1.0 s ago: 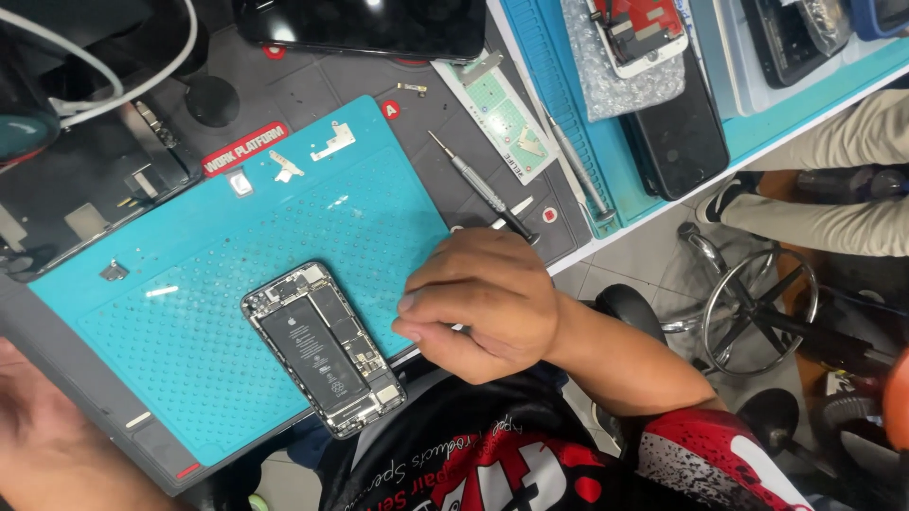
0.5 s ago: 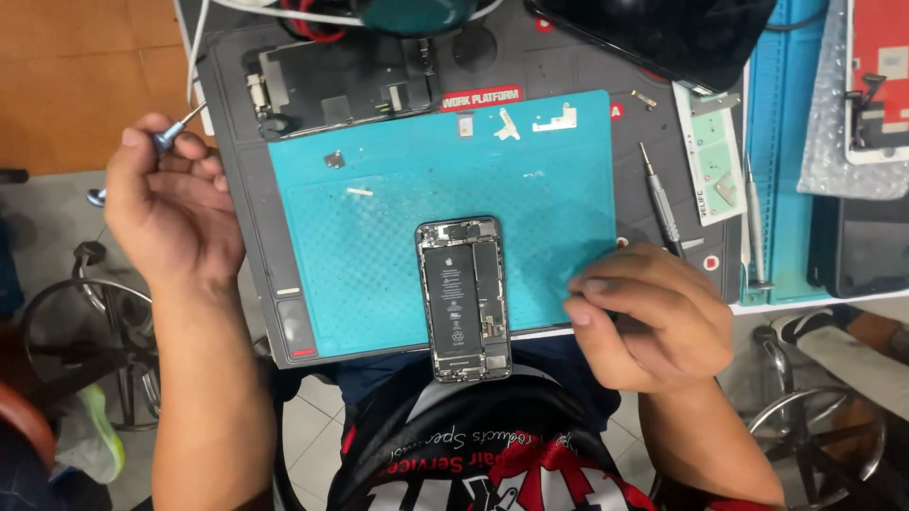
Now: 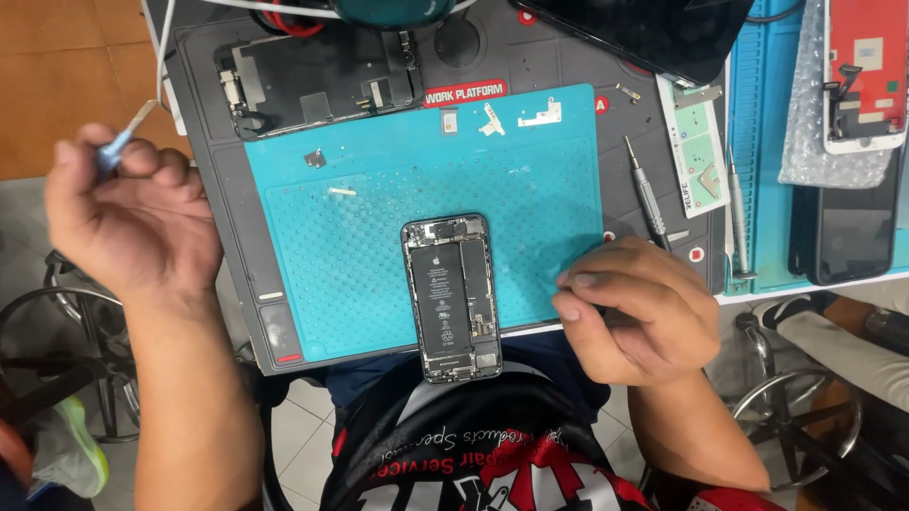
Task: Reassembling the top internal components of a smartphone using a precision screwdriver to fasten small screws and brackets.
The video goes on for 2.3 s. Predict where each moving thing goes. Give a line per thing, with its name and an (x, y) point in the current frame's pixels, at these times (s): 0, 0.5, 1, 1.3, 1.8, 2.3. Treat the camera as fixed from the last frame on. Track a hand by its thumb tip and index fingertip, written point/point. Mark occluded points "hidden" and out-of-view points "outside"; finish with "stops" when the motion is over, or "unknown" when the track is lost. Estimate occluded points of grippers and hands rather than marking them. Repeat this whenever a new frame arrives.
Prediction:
blue precision screwdriver: (107, 155) (382, 431) (614, 288) (650, 230) (677, 225) (728, 258)
left hand: (75, 146)/(98, 137) (448, 359)/(381, 349) (392, 239)/(365, 223) (342, 206)/(339, 241) (366, 223)/(400, 246) (359, 186)/(352, 181)
right hand: (562, 292)/(581, 284) (505, 453)/(535, 370) (686, 292)/(744, 301) (616, 266)/(654, 232) (634, 226)/(723, 203) (738, 266)/(875, 272)

